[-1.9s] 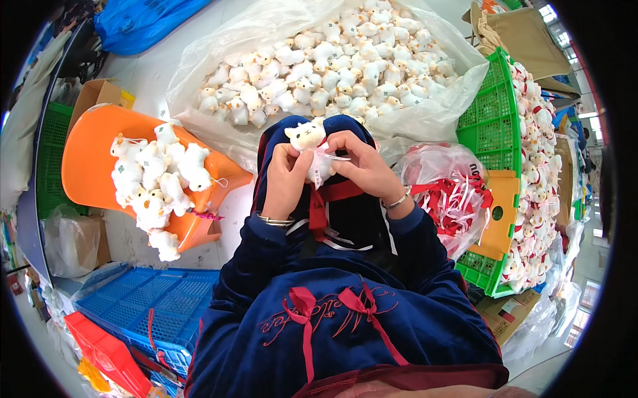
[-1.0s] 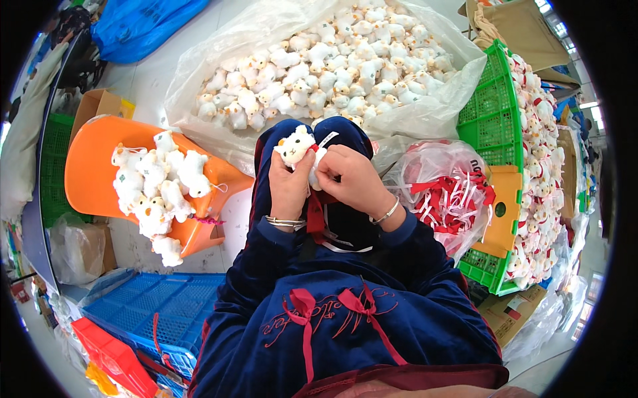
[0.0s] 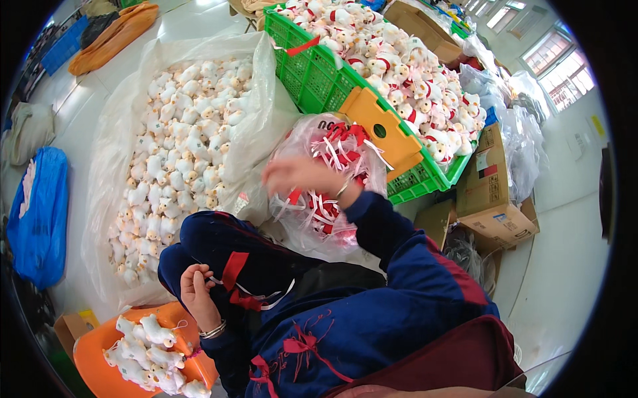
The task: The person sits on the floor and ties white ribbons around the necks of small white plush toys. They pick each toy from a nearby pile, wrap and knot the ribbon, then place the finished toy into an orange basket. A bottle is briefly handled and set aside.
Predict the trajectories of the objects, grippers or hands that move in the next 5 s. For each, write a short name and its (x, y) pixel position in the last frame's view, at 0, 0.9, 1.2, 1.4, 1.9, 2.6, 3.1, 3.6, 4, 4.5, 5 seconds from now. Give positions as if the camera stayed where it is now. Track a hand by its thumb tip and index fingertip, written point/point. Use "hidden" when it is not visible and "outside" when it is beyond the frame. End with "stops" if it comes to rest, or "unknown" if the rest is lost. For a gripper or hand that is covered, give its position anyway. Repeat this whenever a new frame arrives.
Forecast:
white plush lamb: (195, 390) (195, 390) (195, 390) (195, 390) (195, 390) (195, 390) (195, 390) (195, 390) (196, 388) outside (162, 394)
red scarf with white ribbon ends: (302, 47) (293, 95) (295, 89) (296, 85) (298, 76) (214, 216) (224, 271) (229, 244) (214, 237) (188, 257) (197, 254)
left hand: (195, 272)/(197, 264) (186, 283)/(191, 279) (188, 279)/(192, 277) (192, 277)/(196, 275) (188, 263)/(192, 261) (209, 230)/(200, 213) (215, 280)/(219, 283) (171, 362)/(159, 365) (201, 381)/(191, 393) outside (181, 371)/(167, 379)
right hand: (271, 188)/(267, 186) (311, 96)/(308, 96) (298, 101)/(297, 99) (295, 104)/(297, 104) (294, 82)/(296, 84) (222, 219)/(212, 215) (221, 262)/(227, 261) (229, 228)/(224, 229) (216, 220)/(216, 228) (196, 249)/(196, 258) (209, 246)/(207, 255)

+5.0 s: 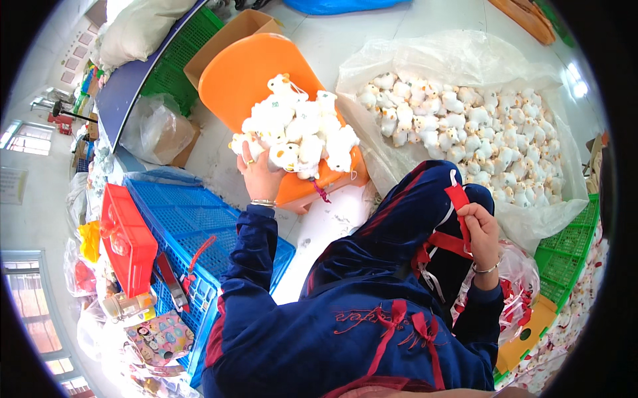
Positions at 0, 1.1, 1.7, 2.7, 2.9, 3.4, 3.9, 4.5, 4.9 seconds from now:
white plush lamb: (283, 156) (430, 236) (456, 220) (438, 257) (441, 250) (439, 238) (443, 225) stops
white plush lamb: (247, 148) (412, 268) (417, 259) stops
red scarf with white ribbon ends: (460, 204) hidden hidden (459, 248) (460, 247) (461, 243) (465, 233) (458, 229) (461, 225)
left hand: (281, 168)/(267, 152) (421, 262)/(442, 236) (443, 230)/(464, 213) (444, 263)/(468, 232) (451, 253)/(462, 234) (448, 236)/(448, 225) (453, 227)/(445, 218) (447, 222)/(423, 215) (439, 225)/(428, 217)
right hand: (466, 215)/(458, 214) (435, 276)/(437, 275) (453, 234)/(460, 219) (455, 242)/(453, 237) (457, 243)/(456, 233) (453, 249)/(455, 241) (452, 238)/(459, 230) (461, 231)/(462, 232) (458, 224)/(458, 227)

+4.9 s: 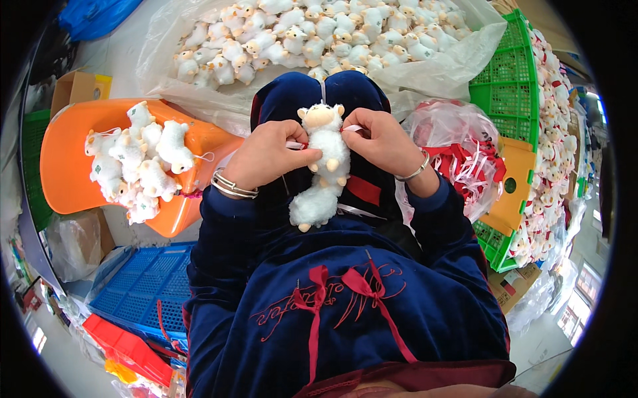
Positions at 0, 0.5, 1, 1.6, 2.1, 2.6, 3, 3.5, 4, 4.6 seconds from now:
white plush lamb: (327, 143) (327, 143) (341, 145) (347, 144) (353, 141) (356, 142) (355, 140) (352, 143) (342, 142) (341, 143)
red scarf with white ribbon ends: (347, 132) (343, 130) (341, 134) (353, 126) (363, 132) (359, 132) (349, 124) (348, 128) (340, 118) (340, 116)
left hand: (317, 152)/(300, 149) (310, 135)/(304, 138) (342, 144)/(336, 140) (342, 128)/(345, 133) (363, 141)/(369, 124) (358, 142)/(362, 133) (347, 140)/(350, 130) (345, 143)/(349, 132) (328, 118)/(326, 114) (333, 120)/(331, 115)
right hand: (342, 134)/(347, 135) (334, 133)/(344, 131) (350, 134)/(353, 128) (352, 132)/(355, 128) (369, 141)/(371, 135) (370, 130)/(357, 116) (359, 119)/(362, 118) (361, 91)/(358, 109) (369, 86)/(363, 92) (352, 106)/(345, 96)

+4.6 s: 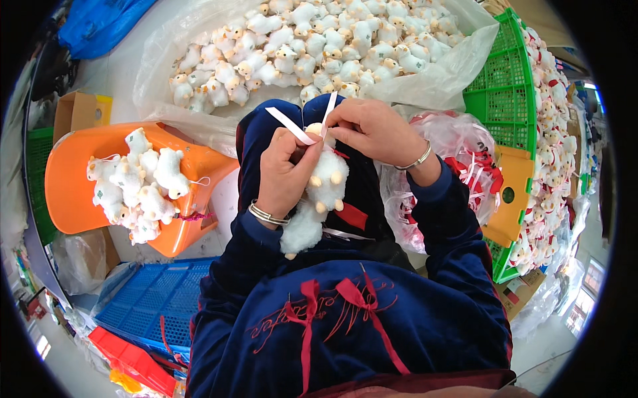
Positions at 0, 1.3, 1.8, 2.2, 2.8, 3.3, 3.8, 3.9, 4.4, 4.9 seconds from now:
red scarf with white ribbon ends: (324, 142) (322, 152) (319, 151) (314, 154) (323, 156) (326, 155) (323, 157) (322, 157) (311, 161) (313, 162)
left hand: (318, 147)/(316, 142) (318, 154)/(315, 147) (314, 152)/(313, 144) (319, 157)/(317, 152) (319, 166)/(316, 160) (316, 168)/(313, 161) (316, 170)/(313, 163) (317, 170)/(313, 164) (309, 178)/(309, 174) (304, 181)/(314, 175)
right hand: (335, 132)/(329, 122) (324, 147)/(327, 140) (323, 156)/(323, 162) (318, 148)/(321, 143) (338, 155)/(344, 149) (363, 140)/(361, 143) (330, 149)/(343, 155) (331, 147)/(342, 154) (319, 151)/(323, 150) (318, 164)/(319, 155)

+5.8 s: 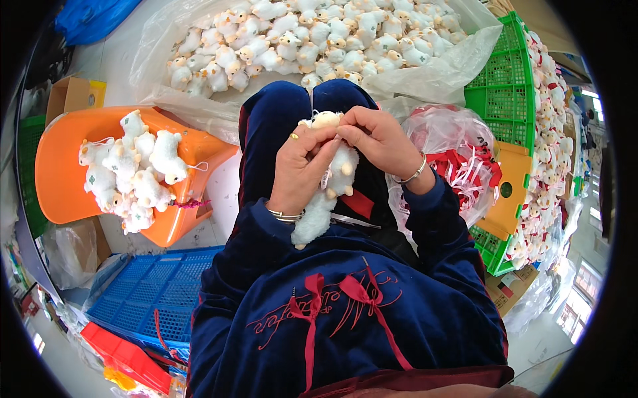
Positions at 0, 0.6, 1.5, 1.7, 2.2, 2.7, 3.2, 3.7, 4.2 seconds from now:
right hand: (340, 131)/(341, 134) (355, 127)/(353, 140) (348, 138)/(342, 138) (344, 140)/(339, 136) (345, 132)/(345, 127) (349, 128)/(345, 123) (334, 128)/(339, 125) (339, 133)/(336, 131) (347, 143)/(344, 139)

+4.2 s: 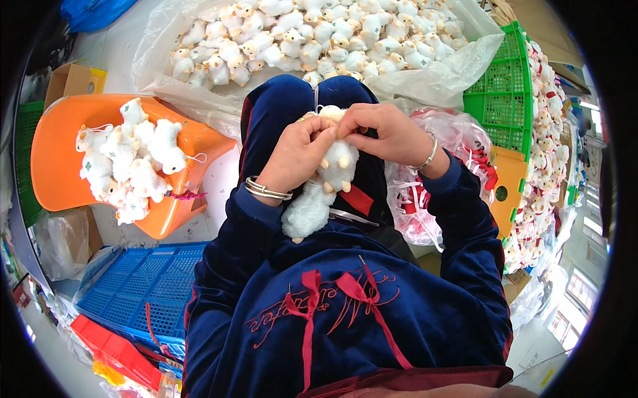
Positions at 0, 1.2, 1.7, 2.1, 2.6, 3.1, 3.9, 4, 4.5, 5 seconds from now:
left hand: (337, 131)/(338, 135) (336, 139)/(336, 136) (336, 141)/(335, 142) (334, 141)/(335, 137) (335, 145)/(332, 139) (322, 127)/(322, 143) (334, 136)/(326, 139) (331, 135)/(325, 139) (319, 129)/(326, 134) (335, 142)/(331, 132)
right hand: (349, 139)/(346, 135) (344, 143)/(346, 134) (345, 146)/(347, 138) (345, 146)/(346, 138) (345, 146)/(346, 138) (366, 126)/(362, 128) (354, 114)/(351, 124) (354, 119)/(353, 119) (361, 154)/(360, 158) (349, 137)/(352, 136)

